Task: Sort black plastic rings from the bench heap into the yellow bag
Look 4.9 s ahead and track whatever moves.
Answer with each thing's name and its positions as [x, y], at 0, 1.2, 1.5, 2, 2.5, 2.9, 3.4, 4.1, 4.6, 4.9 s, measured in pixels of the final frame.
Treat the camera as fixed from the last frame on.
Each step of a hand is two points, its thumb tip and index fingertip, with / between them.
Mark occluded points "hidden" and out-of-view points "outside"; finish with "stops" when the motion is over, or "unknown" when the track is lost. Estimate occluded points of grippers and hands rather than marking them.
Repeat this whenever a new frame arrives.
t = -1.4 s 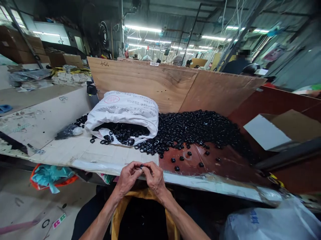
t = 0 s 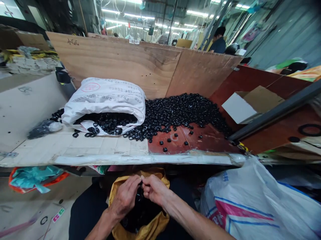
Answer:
black plastic ring: hidden [133, 145] [134, 145] [135, 146] [136, 145] [136, 145] [135, 144] [136, 161] [135, 168] [136, 169]
left hand: [135, 189]/[142, 182] [131, 149]/[133, 143] [133, 150]/[135, 144] [134, 150]/[135, 145] [134, 148]/[136, 144] [135, 147]/[136, 144] [134, 147]/[135, 144] [134, 163]/[136, 160] [135, 171]/[136, 167] [135, 172]/[137, 169]
right hand: [139, 180]/[143, 182] [140, 144]/[141, 143] [138, 145]/[136, 143] [138, 146]/[136, 144] [138, 145]/[136, 145] [138, 146]/[136, 146] [138, 146]/[138, 148] [138, 157]/[137, 163] [138, 168]/[136, 171] [139, 170]/[138, 172]

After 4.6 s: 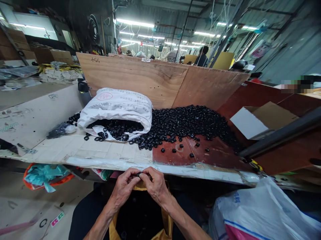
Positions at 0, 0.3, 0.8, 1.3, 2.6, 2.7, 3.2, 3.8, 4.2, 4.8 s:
black plastic ring: [140, 174] [140, 176] [140, 182] hidden hidden hidden hidden hidden hidden hidden
left hand: [140, 177]/[141, 174] [140, 179]/[141, 175] [139, 184]/[140, 182] [139, 185]/[138, 182] [143, 149]/[142, 146] [144, 150]/[144, 147] [145, 153]/[146, 148] stops
right hand: [143, 175]/[141, 178] [143, 177]/[142, 179] [142, 182]/[141, 182] [148, 170]/[148, 174] [149, 152]/[147, 148] [149, 153]/[146, 149] [147, 153]/[146, 150] [148, 152]/[147, 151] [148, 149]/[148, 154] [147, 152]/[147, 156]

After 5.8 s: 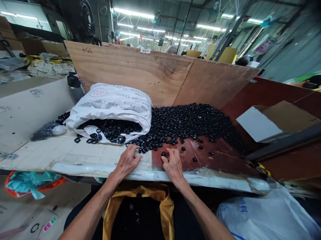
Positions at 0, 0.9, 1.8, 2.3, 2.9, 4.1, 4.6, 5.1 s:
black plastic ring: [164, 154] [144, 153] [142, 158] stops
left hand: [139, 156]/[140, 149] [140, 157]/[139, 151] [144, 161]/[145, 159] [143, 160]/[142, 157] [143, 159]/[143, 156] [141, 160]/[143, 157] [140, 162]/[144, 160] [140, 158]/[140, 157]
right hand: [164, 157]/[164, 151] [146, 156]/[146, 151] [143, 153]/[148, 163] [145, 155]/[146, 162] [146, 158]/[144, 156] [145, 158]/[144, 156] [142, 154]/[143, 161] [142, 157]/[145, 164]

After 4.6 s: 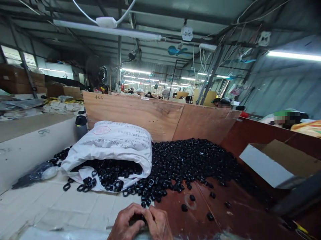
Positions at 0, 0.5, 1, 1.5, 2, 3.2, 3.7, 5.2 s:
black plastic ring: [143, 217] [143, 215] [144, 214] [145, 217] [143, 213] outside hidden hidden
left hand: [142, 223]/[147, 220] [142, 218]/[142, 215] [143, 220]/[145, 213] [144, 221]/[146, 216] [142, 217]/[143, 211] outside [146, 217]/[148, 198] [142, 219]/[144, 198]
right hand: [144, 209]/[145, 221] [144, 215]/[148, 227] [147, 220]/[144, 216] [149, 212]/[148, 202] [145, 219]/[145, 219] outside outside [157, 192]/[165, 184]

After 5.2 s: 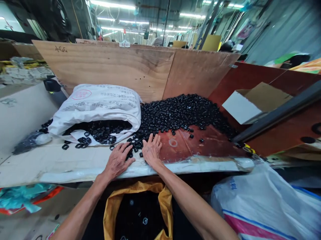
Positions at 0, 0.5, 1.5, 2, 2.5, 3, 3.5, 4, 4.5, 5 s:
left hand: [133, 158]/[133, 146] [126, 153]/[128, 150] [124, 159]/[126, 150] [127, 162]/[128, 157] [124, 159]/[127, 154] [126, 160]/[126, 155] [125, 161]/[126, 155] stops
right hand: [145, 140]/[151, 134] [138, 155]/[136, 149] [137, 158]/[136, 159] [138, 157]/[136, 157] [128, 158]/[126, 157] [129, 157]/[129, 153] [129, 159]/[127, 156] [128, 159]/[126, 158] [127, 157]/[126, 158] [127, 160]/[125, 159]

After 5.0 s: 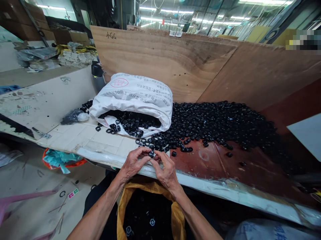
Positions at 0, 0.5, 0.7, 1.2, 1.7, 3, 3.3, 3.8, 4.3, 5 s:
left hand: [150, 157]/[152, 153] [149, 157]/[151, 152] [150, 159]/[152, 154] [147, 182]/[156, 181] [152, 154]/[151, 151] [154, 158]/[154, 152] [155, 158]/[156, 156] stops
right hand: [154, 158]/[152, 156] [153, 159]/[153, 164] [154, 160]/[152, 159] [150, 182]/[155, 194] [175, 157]/[171, 154] [158, 157]/[157, 153] stops

